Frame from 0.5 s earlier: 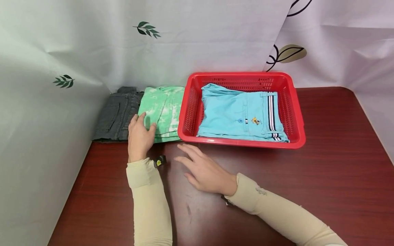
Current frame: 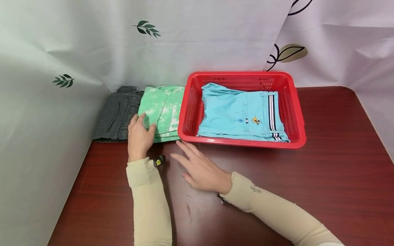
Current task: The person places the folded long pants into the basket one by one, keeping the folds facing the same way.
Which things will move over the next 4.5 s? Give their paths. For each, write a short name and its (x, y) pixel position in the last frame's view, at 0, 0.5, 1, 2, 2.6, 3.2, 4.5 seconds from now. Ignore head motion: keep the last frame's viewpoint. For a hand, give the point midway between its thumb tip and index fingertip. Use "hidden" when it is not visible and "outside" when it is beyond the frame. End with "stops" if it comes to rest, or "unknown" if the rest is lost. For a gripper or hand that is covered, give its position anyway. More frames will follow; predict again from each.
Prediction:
green and white tie-dye folded pants: (161, 113) (161, 113) (162, 113) (162, 114) (162, 114) (163, 115) (161, 123)
left hand: (144, 118) (144, 118) (152, 122) (152, 124) unknown
right hand: (174, 166) (172, 162) (174, 160) (174, 160) (175, 158) (174, 163) (178, 161)

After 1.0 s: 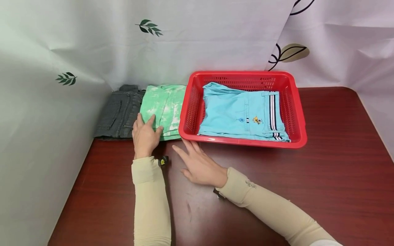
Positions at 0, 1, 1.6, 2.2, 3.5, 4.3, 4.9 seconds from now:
green and white tie-dye folded pants: (163, 112) (163, 112) (164, 113) (164, 114) (163, 122) (160, 122) (158, 121)
right hand: (174, 159) (175, 158) (175, 157) (175, 162) (179, 159) (172, 159) (173, 141)

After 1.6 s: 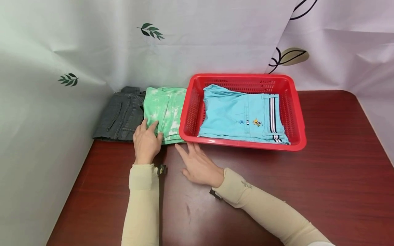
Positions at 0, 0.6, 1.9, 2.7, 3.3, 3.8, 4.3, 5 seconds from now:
green and white tie-dye folded pants: (164, 115) (165, 116) (163, 124) stops
right hand: (176, 158) (175, 163) (179, 161) (172, 160) (174, 143) (167, 142) (172, 140) (173, 139)

